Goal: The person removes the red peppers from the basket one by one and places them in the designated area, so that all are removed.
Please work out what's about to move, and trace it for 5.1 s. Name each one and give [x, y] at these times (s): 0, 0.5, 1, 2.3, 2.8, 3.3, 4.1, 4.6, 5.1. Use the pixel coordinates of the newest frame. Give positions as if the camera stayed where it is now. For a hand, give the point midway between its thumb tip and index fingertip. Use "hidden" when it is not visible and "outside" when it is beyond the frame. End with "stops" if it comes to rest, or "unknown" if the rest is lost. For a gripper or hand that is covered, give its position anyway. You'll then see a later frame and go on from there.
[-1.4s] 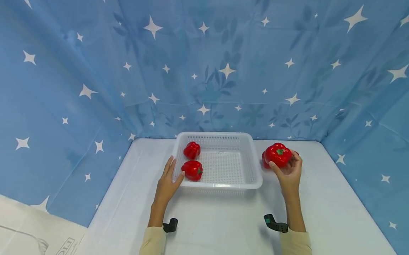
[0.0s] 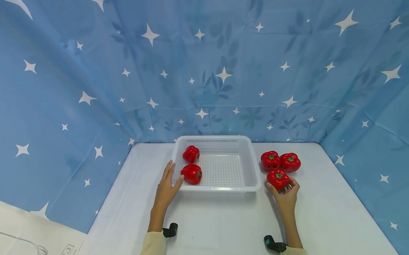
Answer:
right hand: [283, 181] [283, 179] [284, 179] [293, 173] [289, 158] [259, 141] [212, 149] [203, 161] [199, 168]

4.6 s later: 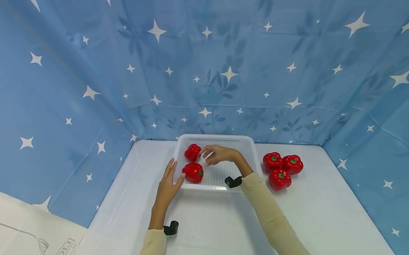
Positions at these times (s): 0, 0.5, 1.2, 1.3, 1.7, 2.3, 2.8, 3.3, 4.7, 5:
red bell pepper: [193, 173] [193, 173] [192, 172] [192, 172] [193, 172] [193, 173] [194, 172] [196, 169] [206, 160] [209, 157]
right hand: [205, 161] [201, 167] [197, 170] [197, 170] [196, 171] [195, 172] [197, 172] [200, 170] [209, 161] [211, 158]

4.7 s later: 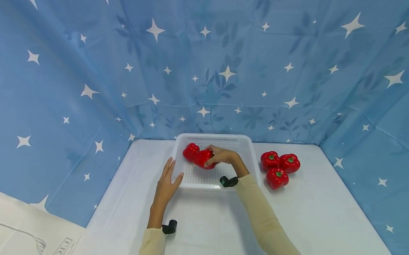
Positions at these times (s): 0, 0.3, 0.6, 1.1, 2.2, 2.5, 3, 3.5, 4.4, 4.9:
red bell pepper: [204, 159] [207, 156] [209, 153] [213, 152] [231, 148] [242, 148] [268, 149] [291, 156] [304, 174] [302, 178]
right hand: [207, 160] [210, 157] [213, 154] [217, 152] [237, 146] [250, 146] [275, 146] [297, 152] [309, 169] [309, 175]

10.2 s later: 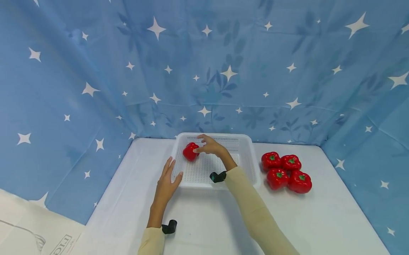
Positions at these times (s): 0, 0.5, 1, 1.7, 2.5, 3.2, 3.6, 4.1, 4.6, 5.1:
red bell pepper: [191, 152] [191, 152] [191, 151] [191, 151] [192, 149] [197, 137] [202, 128] [208, 125] [217, 129] [224, 134]
right hand: [198, 145] [194, 146] [193, 148] [194, 150] [196, 146] [200, 134] [206, 123] [213, 122] [222, 125] [228, 132]

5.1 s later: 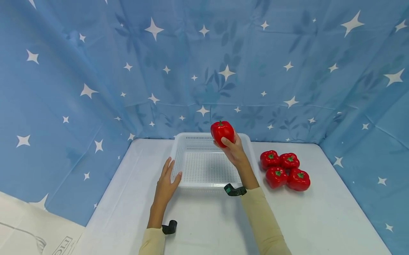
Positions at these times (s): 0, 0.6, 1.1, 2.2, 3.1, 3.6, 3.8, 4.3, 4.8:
red bell pepper: [222, 133] [232, 142] [239, 148] [276, 171] [289, 193] [289, 197] stops
right hand: [226, 131] [234, 140] [243, 147] [280, 169] [293, 190] [294, 195] stops

